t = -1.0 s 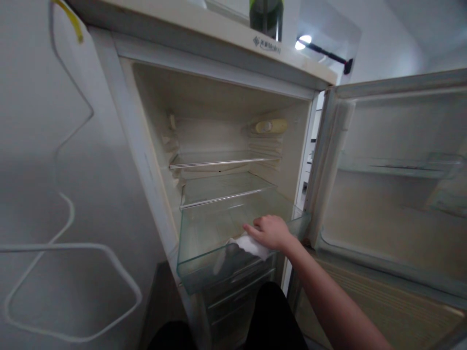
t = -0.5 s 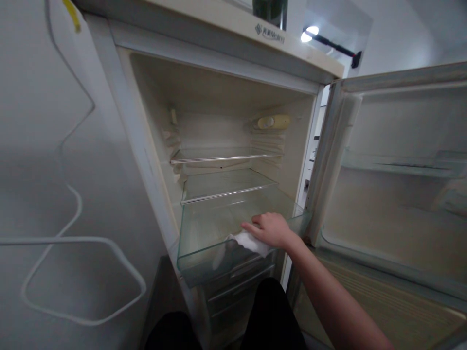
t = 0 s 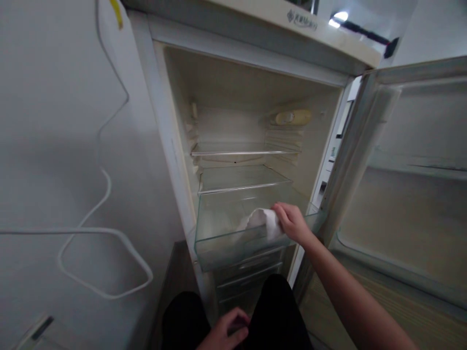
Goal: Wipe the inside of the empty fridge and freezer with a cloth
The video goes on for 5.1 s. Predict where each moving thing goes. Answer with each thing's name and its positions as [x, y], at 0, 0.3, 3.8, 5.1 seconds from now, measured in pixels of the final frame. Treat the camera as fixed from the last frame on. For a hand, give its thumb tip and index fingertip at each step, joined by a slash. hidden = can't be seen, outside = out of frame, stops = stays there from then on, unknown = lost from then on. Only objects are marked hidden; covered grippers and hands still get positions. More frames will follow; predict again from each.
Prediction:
white cloth: [266, 222] [267, 245] [244, 216] [283, 205]
clear plastic fridge drawer: [252, 224] [252, 224] [236, 212] [242, 216]
left hand: [249, 324]/[250, 319] [239, 304]/[234, 281] [217, 248]/[213, 244] [221, 252]/[213, 248]
right hand: [275, 204]/[275, 219] [291, 244]/[281, 259] [238, 216]/[236, 209] [288, 203]/[278, 192]

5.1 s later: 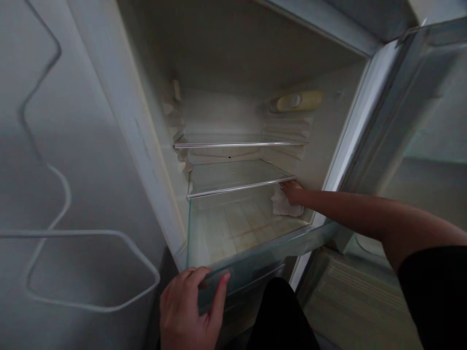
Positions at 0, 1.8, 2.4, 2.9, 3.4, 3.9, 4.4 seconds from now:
white cloth: [285, 203] [201, 235] [241, 227] [238, 223] [237, 230] [237, 237] hidden
right hand: [291, 201]/[279, 189] [195, 233]/[195, 230] [243, 218]/[237, 209] [236, 220]/[235, 223] unknown

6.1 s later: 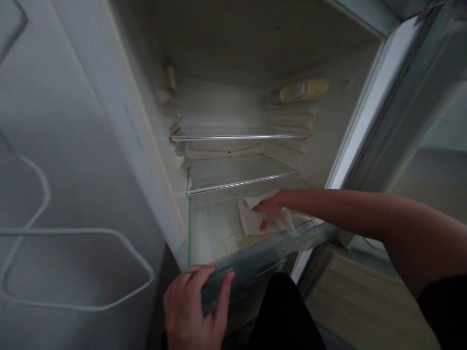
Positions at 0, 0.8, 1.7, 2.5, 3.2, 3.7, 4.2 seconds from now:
white cloth: hidden [222, 235] [300, 237] [212, 200] [274, 192] [211, 208] hidden

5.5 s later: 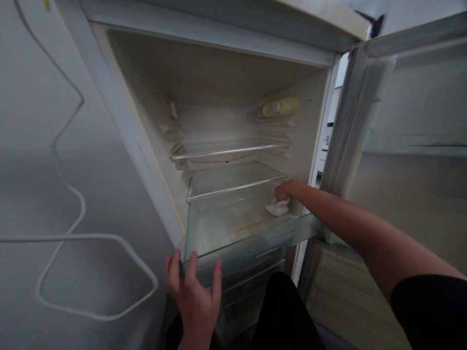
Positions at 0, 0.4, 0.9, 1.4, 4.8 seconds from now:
white cloth: hidden [334, 214] [286, 263] [276, 294] hidden
clear plastic fridge drawer: [244, 224] [238, 216] [237, 198] stops
left hand: [221, 265]/[206, 254] [263, 256]/[260, 238] [254, 222]/[242, 205] [279, 278]/[275, 267] [196, 245]/[183, 239]

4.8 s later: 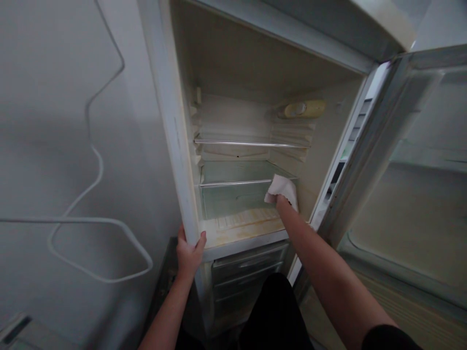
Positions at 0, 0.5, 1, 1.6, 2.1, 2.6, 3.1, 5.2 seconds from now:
white cloth: hidden hidden [213, 204] [211, 222] [226, 225] [280, 210] hidden [283, 215]

